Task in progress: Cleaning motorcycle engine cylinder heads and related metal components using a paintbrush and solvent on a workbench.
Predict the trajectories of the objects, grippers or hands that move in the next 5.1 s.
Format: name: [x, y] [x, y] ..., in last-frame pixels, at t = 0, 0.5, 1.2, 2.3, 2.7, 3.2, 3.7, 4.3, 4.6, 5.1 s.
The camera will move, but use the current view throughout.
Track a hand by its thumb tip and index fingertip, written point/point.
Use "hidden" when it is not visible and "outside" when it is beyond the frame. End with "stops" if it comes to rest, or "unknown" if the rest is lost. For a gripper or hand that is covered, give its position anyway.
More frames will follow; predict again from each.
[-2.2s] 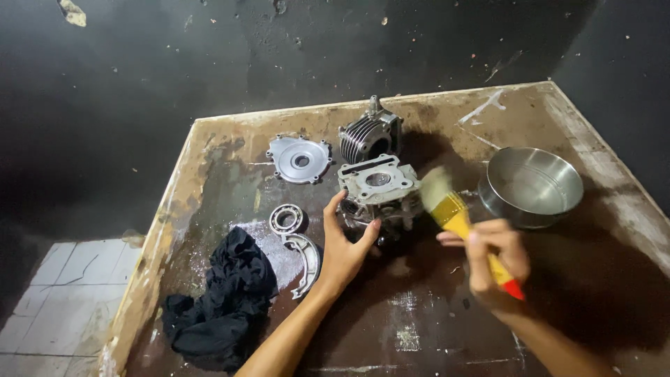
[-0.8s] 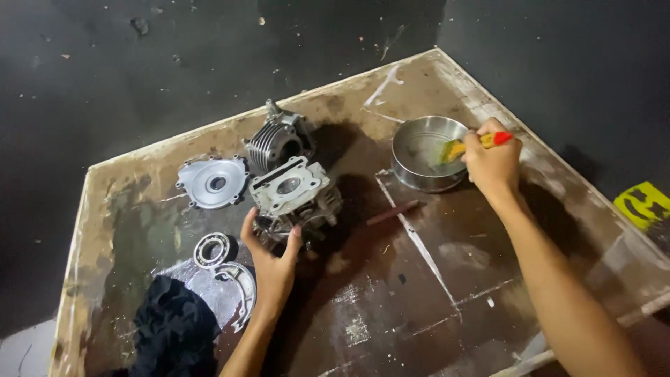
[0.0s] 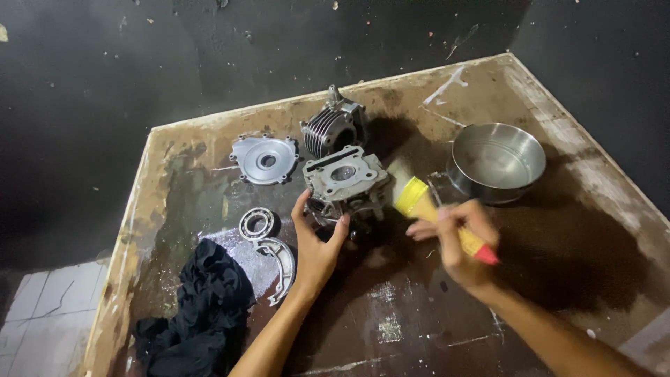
yellow paintbrush with red tip: [440, 217] [449, 215] [438, 226] [455, 209] [430, 227] [448, 218] [440, 228] [412, 249] [412, 244] [420, 238]
right hand: [444, 215]/[446, 220] [449, 214]/[451, 222] [449, 220]/[454, 228] [461, 207]/[466, 214] [442, 222]/[451, 226] [455, 217]/[462, 223] [448, 219]/[453, 226] [427, 242]/[434, 248] [424, 242]/[434, 246] [426, 241]/[437, 239]

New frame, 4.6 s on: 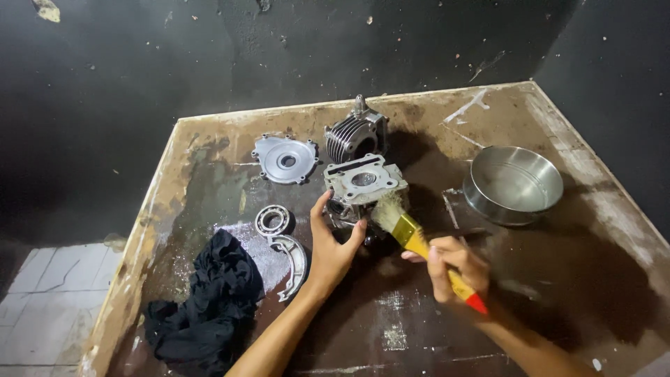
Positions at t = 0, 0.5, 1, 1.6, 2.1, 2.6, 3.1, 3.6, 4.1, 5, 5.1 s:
yellow paintbrush with red tip: [426, 251] [435, 246] [431, 244] [417, 253] [457, 228] [436, 243] [436, 249] [532, 188] [549, 166] [396, 160] [402, 154]
right hand: [439, 251]/[448, 255] [441, 249]/[452, 249] [426, 254]/[436, 258] [421, 252]/[429, 255] [451, 234]/[460, 239] [443, 246]/[451, 248] [449, 239]/[454, 241] [542, 174]/[547, 191] [561, 152]/[566, 163] [393, 141]/[402, 156] [392, 143]/[400, 156]

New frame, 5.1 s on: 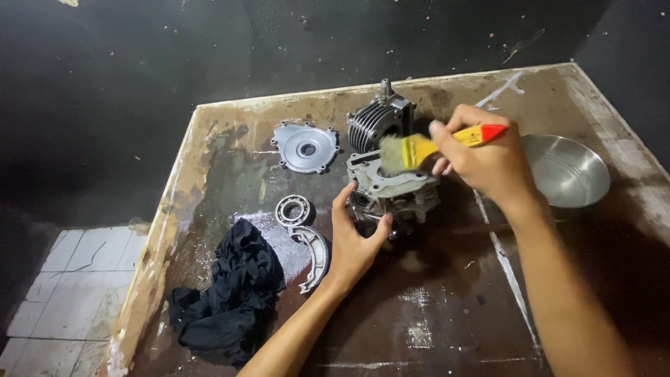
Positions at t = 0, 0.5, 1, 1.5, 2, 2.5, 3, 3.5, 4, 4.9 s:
right hand: [428, 134]/[437, 148] [442, 128]/[451, 142] [437, 133]/[446, 145] [449, 120]/[455, 131] [449, 117]/[453, 129] [444, 120]/[451, 131] [431, 128]/[440, 138] [431, 132]/[442, 143] [438, 126]/[446, 139] [435, 132]/[446, 143]

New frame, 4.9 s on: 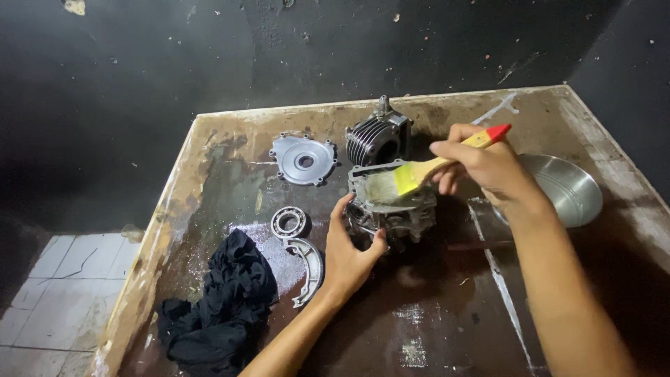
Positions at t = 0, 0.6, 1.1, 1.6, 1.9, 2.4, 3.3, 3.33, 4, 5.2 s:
yellow paintbrush with red tip: [434, 165] [444, 158] [421, 161] [444, 153] [438, 162] [439, 161] [429, 161] [424, 166] [414, 168] [434, 168]
right hand: [434, 147]/[445, 158] [435, 146]/[444, 155] [426, 143]/[431, 153] [449, 134]/[453, 147] [431, 149]/[440, 162] [431, 150]/[441, 163] [427, 143]/[433, 160] [422, 146]/[429, 162] [401, 168]/[410, 178] [427, 150]/[434, 168]

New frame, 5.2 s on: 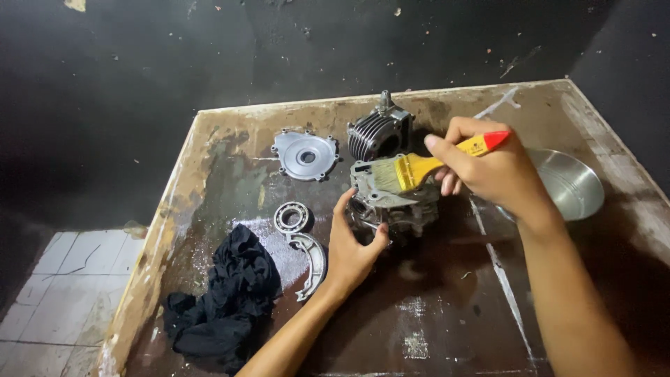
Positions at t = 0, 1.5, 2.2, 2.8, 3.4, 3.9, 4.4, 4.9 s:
yellow paintbrush with red tip: [438, 160] [532, 139] [504, 154] [473, 187] [475, 183] [440, 195] [448, 204] [441, 204]
grey metal cylinder head with flat face: [393, 197] [347, 200] [397, 224] [392, 227] [390, 216] [386, 206] stops
left hand: [384, 228]/[350, 189] [317, 189]/[312, 172] [398, 253]/[383, 167] [393, 203]/[378, 187] [384, 183]/[357, 166] [370, 174]/[363, 181] [359, 167]/[360, 181] [359, 169]/[360, 181]
right hand: [431, 142]/[438, 160] [524, 119]/[534, 132] [507, 122]/[517, 145] [470, 168]/[478, 188] [466, 164]/[476, 184] [445, 179]/[445, 185] [441, 201]/[445, 213] [435, 203]/[442, 211]

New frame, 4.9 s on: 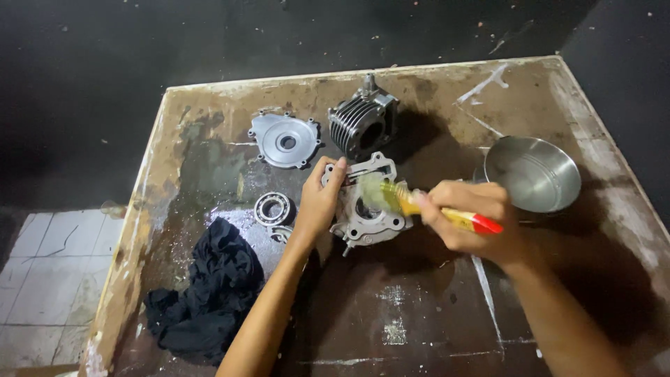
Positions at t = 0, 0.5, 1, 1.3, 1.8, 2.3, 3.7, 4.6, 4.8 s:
yellow paintbrush with red tip: [424, 208] [415, 214] [411, 217] [416, 217] [421, 197] [416, 203] [417, 216] [424, 215] [427, 198]
right hand: [418, 207]/[425, 216] [415, 207]/[424, 215] [415, 208]/[422, 213] [414, 210]/[429, 217] [417, 195]/[431, 208] [413, 206]/[426, 216] [411, 213]/[428, 222] [419, 202]/[426, 217] [427, 187]/[431, 195]

